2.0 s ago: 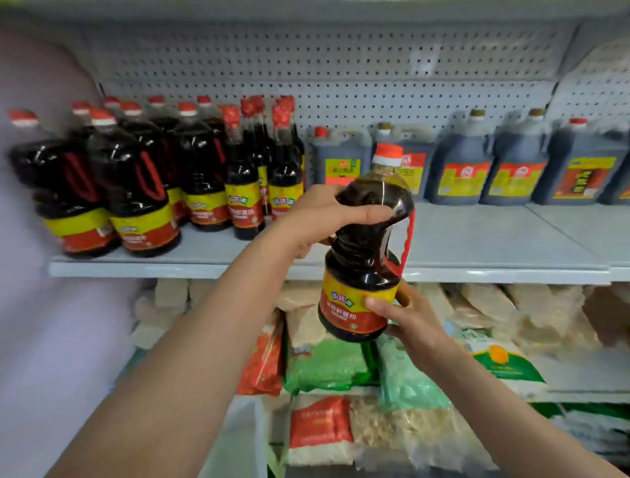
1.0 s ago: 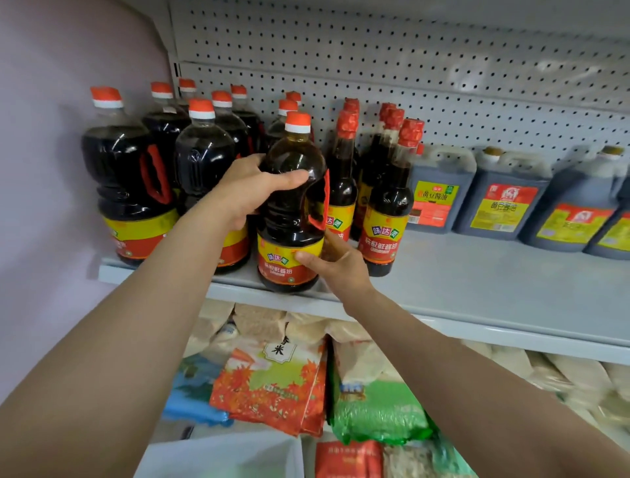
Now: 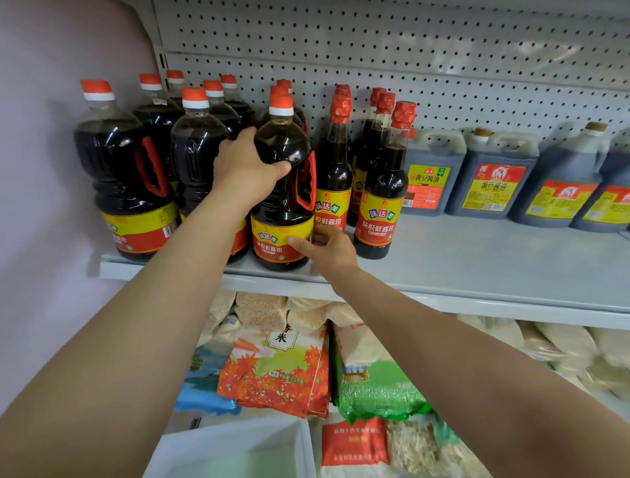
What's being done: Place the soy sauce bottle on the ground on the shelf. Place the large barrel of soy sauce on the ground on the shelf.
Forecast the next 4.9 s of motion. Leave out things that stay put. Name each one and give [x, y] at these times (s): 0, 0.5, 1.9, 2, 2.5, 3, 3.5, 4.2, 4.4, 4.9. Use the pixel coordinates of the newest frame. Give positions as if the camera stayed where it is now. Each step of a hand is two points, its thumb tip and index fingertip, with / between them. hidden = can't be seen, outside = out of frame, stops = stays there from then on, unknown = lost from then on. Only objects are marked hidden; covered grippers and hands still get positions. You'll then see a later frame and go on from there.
left hand: [289, 159]/[254, 127] [351, 204]/[331, 171] outside outside outside outside outside outside outside outside
right hand: [289, 238]/[309, 231] [371, 250]/[389, 240] outside outside outside outside outside outside outside outside

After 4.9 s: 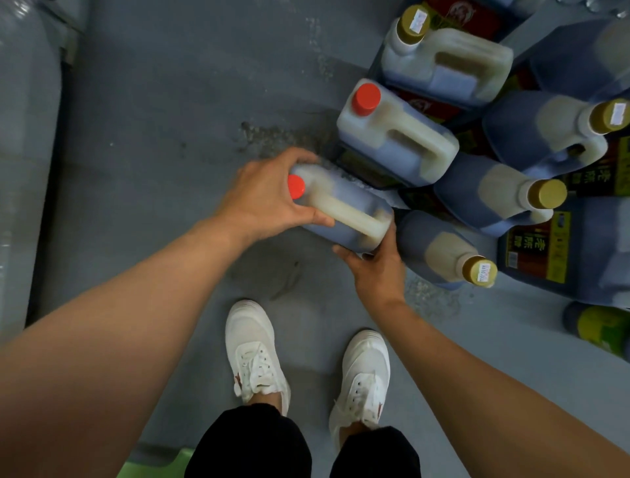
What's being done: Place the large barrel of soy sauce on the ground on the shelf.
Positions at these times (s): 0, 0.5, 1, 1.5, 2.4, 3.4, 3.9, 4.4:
red-capped rectangular soy sauce jug: [341, 208] [328, 215] [275, 222] [270, 250] hidden hidden hidden hidden
left hand: [332, 222]/[316, 159] [319, 230]/[298, 170] [246, 175]/[234, 198] [238, 211]/[232, 226] unknown
right hand: [338, 246]/[382, 207] [357, 226]/[356, 223] [301, 237]/[306, 209] [299, 253]/[300, 234] unknown

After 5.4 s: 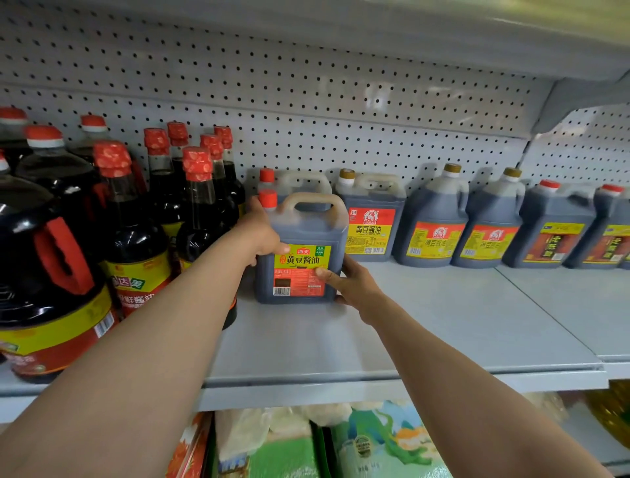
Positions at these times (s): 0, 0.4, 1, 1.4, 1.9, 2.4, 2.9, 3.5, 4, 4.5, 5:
left hand: [287, 250]/[256, 201] [287, 250]/[255, 201] [344, 288]/[310, 244] outside/[546, 458] outside outside outside outside outside outside outside
right hand: [315, 267]/[322, 255] [317, 270]/[323, 256] [408, 321]/[420, 298] outside unknown

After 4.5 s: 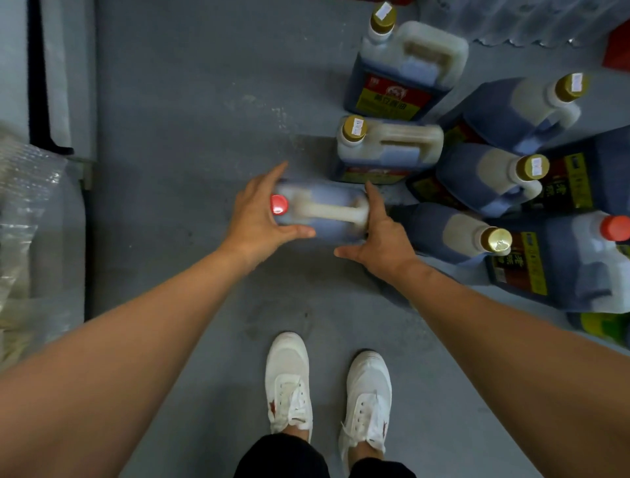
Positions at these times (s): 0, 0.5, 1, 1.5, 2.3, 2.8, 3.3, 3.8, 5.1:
red-capped rectangular soy sauce jug: [321, 211] [312, 209] [312, 208] [289, 257] outside hidden hidden hidden hidden
left hand: [314, 234]/[288, 167] [288, 246]/[267, 178] [284, 238]/[269, 178] [268, 279]/[253, 238] outside unknown
right hand: [335, 251]/[369, 182] [333, 241]/[350, 195] [333, 243]/[340, 194] [314, 271]/[310, 241] outside/[163, 408] unknown

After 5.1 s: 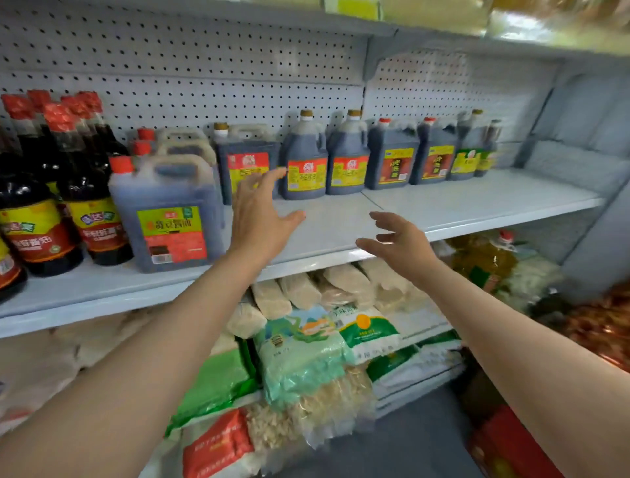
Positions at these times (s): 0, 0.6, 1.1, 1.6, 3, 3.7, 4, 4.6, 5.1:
gold-capped rectangular soy sauce jug: outside outside outside outside outside outside outside outside [474, 420]
left hand: [302, 214]/[281, 174] [517, 397]/[510, 357] [518, 451]/[522, 424] outside outside outside outside [446, 470]/[440, 466] [479, 404]/[458, 391]
right hand: [357, 241]/[371, 216] [561, 422]/[588, 399] outside outside outside outside outside outside [484, 441]/[476, 445]

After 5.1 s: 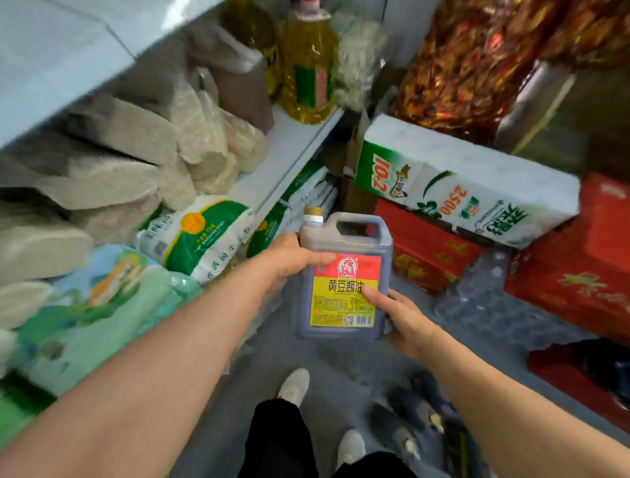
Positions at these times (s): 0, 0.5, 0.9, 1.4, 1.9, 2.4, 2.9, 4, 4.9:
gold-capped rectangular soy sauce jug: [344, 279] outside hidden hidden outside outside hidden hidden hidden
left hand: [342, 259]/[321, 248] outside unknown
right hand: [361, 292]/[356, 291] outside/[172, 38] outside outside outside outside outside [477, 137]/[506, 100] [460, 293]/[480, 283]

